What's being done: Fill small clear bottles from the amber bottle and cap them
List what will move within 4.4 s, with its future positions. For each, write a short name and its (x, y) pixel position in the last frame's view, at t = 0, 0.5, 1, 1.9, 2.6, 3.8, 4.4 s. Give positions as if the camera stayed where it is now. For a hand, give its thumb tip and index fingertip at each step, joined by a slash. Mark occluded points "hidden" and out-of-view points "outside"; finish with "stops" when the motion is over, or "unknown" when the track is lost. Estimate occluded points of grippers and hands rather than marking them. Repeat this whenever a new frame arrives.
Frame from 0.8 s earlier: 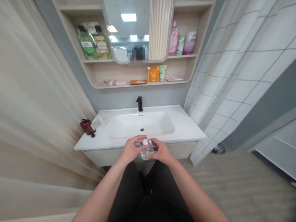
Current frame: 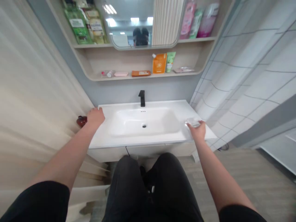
small clear bottle: (103, 119) (106, 116) (146, 128) (145, 131) (146, 130) (147, 130) (147, 126)
white pump cap with tube: hidden hidden (141, 126) (141, 126) (141, 126) (135, 125) (99, 132)
left hand: (102, 114)/(100, 111) (108, 114)/(105, 114) (141, 127)/(142, 123) (141, 125)/(140, 128) (140, 126)/(140, 126) (134, 121)/(134, 126) (102, 133)/(99, 132)
right hand: (187, 123)/(198, 121) (189, 122)/(202, 118) (144, 133)/(144, 120) (146, 134)/(142, 124) (146, 134)/(143, 124) (145, 133)/(145, 123) (145, 130)/(148, 123)

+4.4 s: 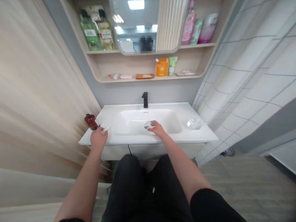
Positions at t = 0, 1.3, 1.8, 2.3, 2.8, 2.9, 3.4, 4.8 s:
amber bottle: (91, 121) (92, 121) (122, 117) (139, 126) (139, 125) (139, 126) (138, 125) (135, 123)
left hand: (107, 131)/(104, 130) (98, 122)/(90, 121) (127, 120)/(118, 113) (140, 129)/(139, 120) (138, 128)/(140, 120) (138, 128)/(140, 120) stops

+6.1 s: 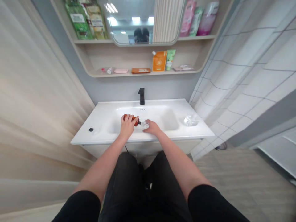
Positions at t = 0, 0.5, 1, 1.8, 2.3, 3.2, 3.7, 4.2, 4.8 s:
amber bottle: (131, 120) (132, 119) (132, 119) (133, 117) (134, 113) (137, 109) (139, 108) (140, 107) (142, 106)
left hand: (132, 123)/(138, 117) (133, 123)/(138, 117) (133, 123)/(139, 117) (134, 121)/(140, 116) (136, 118)/(142, 114) (140, 115)/(147, 112) (141, 114)/(148, 112) (142, 114)/(150, 112) (143, 113)/(151, 112)
right hand: (144, 131)/(145, 122) (144, 131)/(144, 123) (144, 131)/(144, 123) (143, 130)/(145, 122) (143, 128)/(146, 121) (144, 126)/(147, 119) stops

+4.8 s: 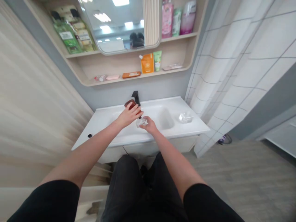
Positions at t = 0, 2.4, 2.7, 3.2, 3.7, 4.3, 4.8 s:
white pump cap with tube: hidden hidden (98, 137) (127, 118) (137, 121) stops
amber bottle: (133, 109) (92, 121) stops
left hand: (136, 116)/(143, 113) (98, 137)/(96, 134) (100, 138)/(98, 136) (128, 119)/(129, 120) (139, 122)/(139, 121) stops

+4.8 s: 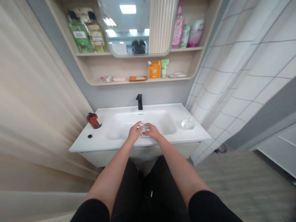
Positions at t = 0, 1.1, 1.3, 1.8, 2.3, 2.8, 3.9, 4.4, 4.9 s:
small clear bottle: (145, 131) (145, 130) (146, 130) (146, 129) (145, 130) (146, 128) (192, 127) (189, 124) (189, 124)
white pump cap with tube: (142, 126) (142, 125) (142, 126) (142, 125) (141, 126) (143, 126) (187, 126) (186, 124) (186, 124)
left hand: (141, 126)/(142, 122) (141, 126)/(142, 122) (142, 126)/(142, 122) (142, 126)/(143, 122) (143, 127)/(141, 122) (137, 127)/(136, 124) (135, 131)/(133, 133) (123, 128)/(123, 125) (93, 136)/(92, 135)
right hand: (142, 133)/(144, 126) (143, 133)/(144, 126) (143, 133)/(144, 126) (143, 133)/(144, 126) (142, 133)/(144, 126) (143, 130)/(146, 124) (188, 127)/(197, 126) (185, 127)/(192, 123) (144, 132)/(145, 129)

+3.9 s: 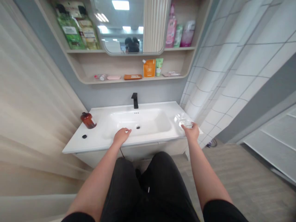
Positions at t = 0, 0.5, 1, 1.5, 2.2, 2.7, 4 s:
amber bottle: (88, 121) (88, 121) (88, 121) (88, 121) (91, 119) (135, 133) (156, 136)
small black cap: (85, 136) (85, 136) (83, 135) (79, 111) (87, 113) (128, 127) (153, 128)
left hand: (131, 130)/(129, 132) (118, 127)/(119, 124) (87, 136)/(87, 135) (80, 111)/(78, 111) (95, 117)/(87, 112) (134, 133)/(127, 126) (135, 134)/(136, 129)
right hand: (181, 124)/(190, 123) (179, 124)/(186, 120) (140, 130)/(141, 127) (144, 126)/(144, 126) (144, 126)/(144, 126) (134, 146)/(136, 127) (153, 144)/(157, 129)

